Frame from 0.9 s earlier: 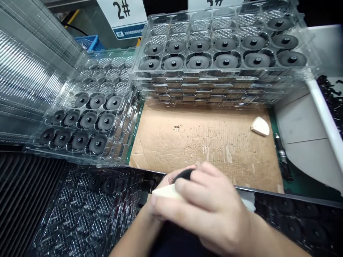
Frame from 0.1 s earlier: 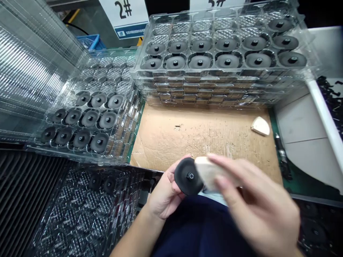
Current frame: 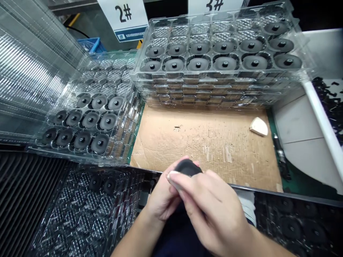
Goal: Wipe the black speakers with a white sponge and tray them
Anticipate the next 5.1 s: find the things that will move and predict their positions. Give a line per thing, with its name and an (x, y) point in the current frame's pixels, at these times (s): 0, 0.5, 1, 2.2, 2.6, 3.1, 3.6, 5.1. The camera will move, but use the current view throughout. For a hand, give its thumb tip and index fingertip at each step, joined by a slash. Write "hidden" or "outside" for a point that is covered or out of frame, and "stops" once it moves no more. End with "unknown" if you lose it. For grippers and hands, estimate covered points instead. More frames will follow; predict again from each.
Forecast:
round black speaker: (186, 172) (185, 178) (186, 199) (193, 175) (176, 188) (79, 185) (86, 181) (86, 181)
white triangular sponge: (175, 180) (202, 181) hidden (204, 150) stops
left hand: (183, 184)/(184, 160) (177, 195)/(183, 159) (191, 187)/(195, 169) (198, 195)/(181, 156) (165, 187)/(170, 193) (66, 187)/(62, 184) (95, 208)/(86, 202) outside/(144, 246)
right hand: (195, 192)/(178, 179) (209, 184)/(193, 175) (193, 176)/(174, 178) (209, 182)/(201, 166) (182, 202)/(180, 202) unknown

